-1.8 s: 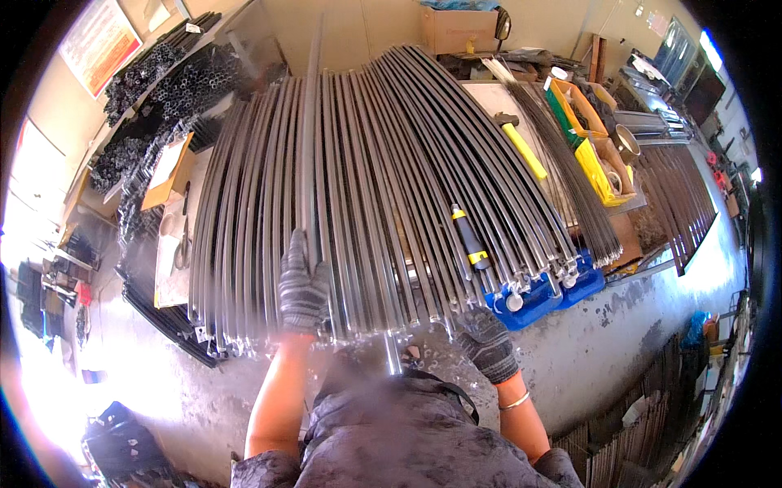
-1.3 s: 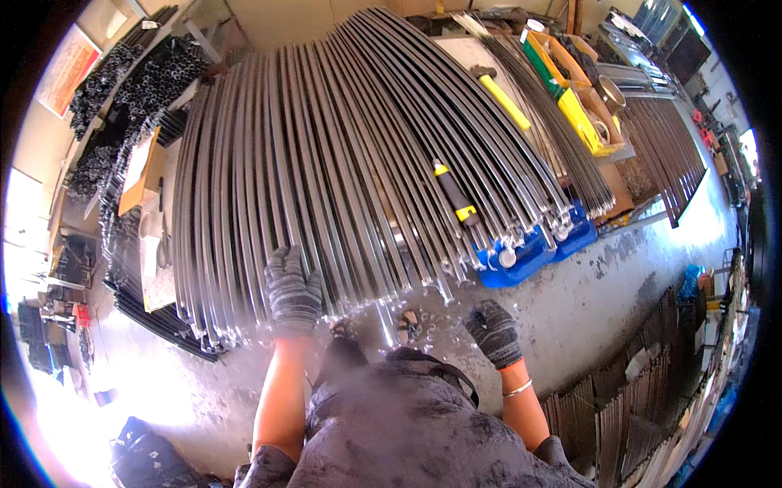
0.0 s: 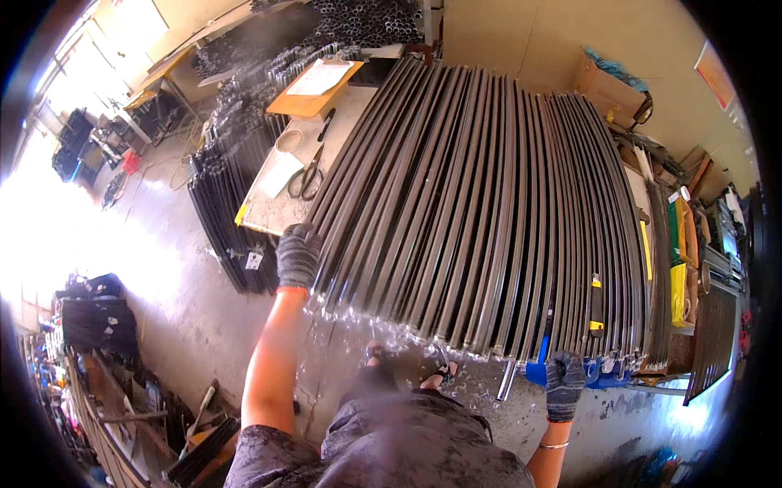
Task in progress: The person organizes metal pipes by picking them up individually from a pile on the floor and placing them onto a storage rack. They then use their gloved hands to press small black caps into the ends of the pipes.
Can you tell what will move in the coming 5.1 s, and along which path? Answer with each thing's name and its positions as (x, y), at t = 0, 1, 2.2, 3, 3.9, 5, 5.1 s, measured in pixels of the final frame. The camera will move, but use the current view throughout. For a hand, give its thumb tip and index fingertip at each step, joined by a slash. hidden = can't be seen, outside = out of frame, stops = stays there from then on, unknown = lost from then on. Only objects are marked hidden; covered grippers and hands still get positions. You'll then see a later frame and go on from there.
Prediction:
black-handled scissors: (309, 173) (357, 242) (411, 379) (326, 288) (312, 272) (309, 276) (308, 277)
left hand: (315, 236)/(309, 227) (357, 290)/(355, 275) (325, 266)/(326, 256) (313, 283)/(318, 285) (308, 276)/(306, 274) stops
right hand: (553, 363)/(556, 358) (438, 347)/(445, 326) (411, 384)/(410, 376) (339, 301)/(337, 307) (325, 283)/(325, 290) (316, 277)/(322, 288) (316, 279)/(321, 289)

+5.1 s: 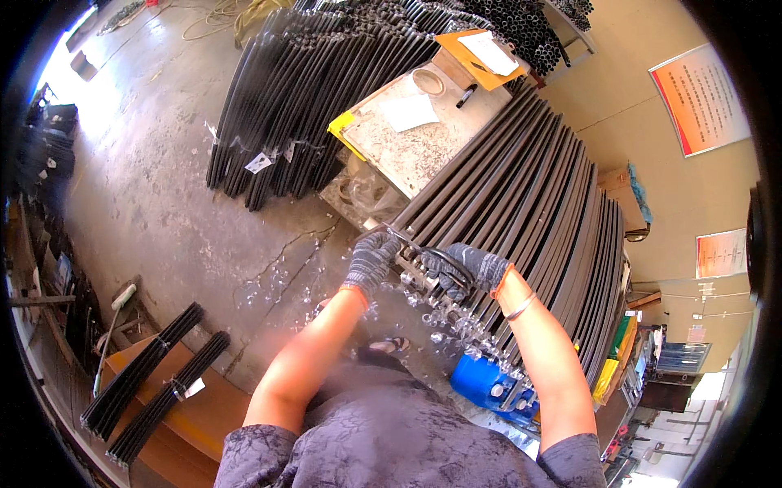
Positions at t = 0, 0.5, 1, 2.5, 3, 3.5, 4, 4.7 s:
black-handled scissors: (428, 254) (440, 289) (426, 283) (442, 311) (440, 346) (447, 355) (448, 327) (439, 329)
left hand: (398, 238)/(400, 238) (400, 258)/(398, 255) (394, 260)/(393, 258) (409, 311)/(406, 285) (407, 295)/(400, 272) (415, 294)/(418, 291) (407, 316)/(406, 309) (402, 327)/(406, 319)
right hand: (431, 258)/(426, 269) (449, 298)/(442, 306) (439, 291)/(430, 301) (444, 321)/(433, 319) (455, 336)/(444, 334) (455, 360)/(443, 355) (458, 328)/(446, 333) (440, 339)/(435, 335)

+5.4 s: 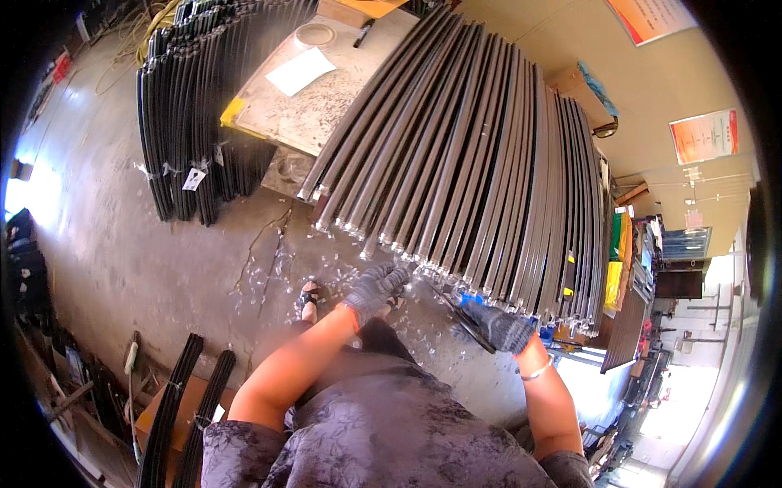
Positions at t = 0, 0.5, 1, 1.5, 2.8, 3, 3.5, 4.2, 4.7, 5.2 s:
black-handled scissors: (457, 311) (435, 287) (425, 279) (464, 314) (474, 318) (464, 299) (467, 322) (449, 303) (448, 291) (498, 326)
left hand: (409, 281)/(409, 280) (396, 283)/(398, 278) (407, 297)/(407, 282) (419, 271)/(421, 271) (418, 287)/(419, 286) (416, 285)/(418, 290) (413, 304)/(409, 298) (407, 310)/(404, 300) (386, 316)/(390, 301) (443, 276)/(443, 277)
right hand: (464, 322)/(454, 304) (443, 291)/(438, 299) (441, 293)/(437, 291) (477, 329)/(466, 315) (487, 317)/(473, 321) (470, 295)/(460, 310) (475, 310)/(466, 320) (456, 301)/(447, 309) (453, 290)/(448, 306) (505, 342)/(492, 328)

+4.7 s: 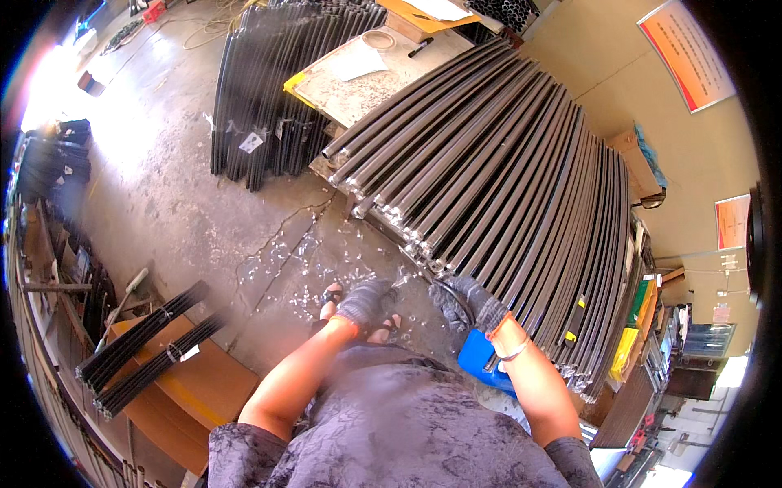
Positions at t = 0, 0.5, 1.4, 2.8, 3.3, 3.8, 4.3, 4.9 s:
black-handled scissors: (436, 282) (480, 338) (468, 320) (479, 326) (487, 357) (502, 368) (488, 346) (478, 344)
left hand: (375, 299)/(384, 286) (440, 272)/(441, 278) (408, 284)/(422, 292) (451, 319)/(451, 310) (448, 330)/(443, 315) (480, 306)/(480, 316) (466, 315)/(467, 319) (439, 320)/(442, 316)
right hand: (442, 281)/(433, 297) (483, 356)/(474, 339) (469, 329)/(471, 322) (483, 329)/(473, 318) (495, 365)/(489, 352) (503, 382)/(498, 371) (495, 358)/(488, 346) (484, 354)/(475, 345)

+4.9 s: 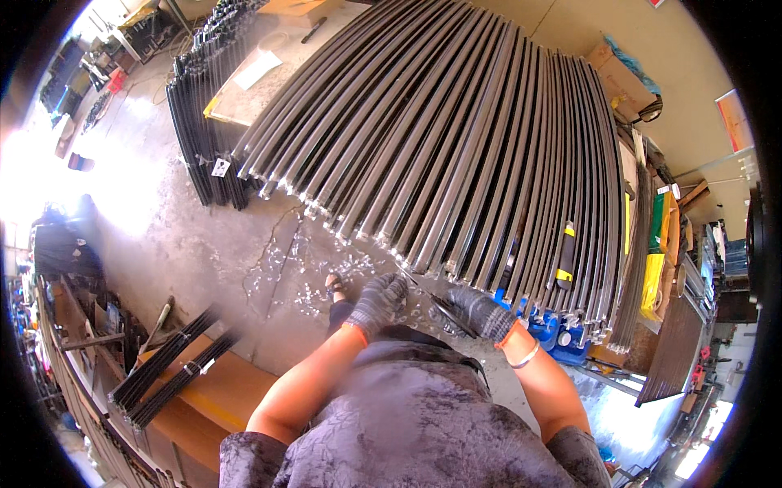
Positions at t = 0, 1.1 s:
black-handled scissors: (437, 303) (512, 354)
left hand: (377, 282)/(398, 278) (455, 326)/(450, 317)
right hand: (446, 313)/(435, 304) (508, 361)/(508, 363)

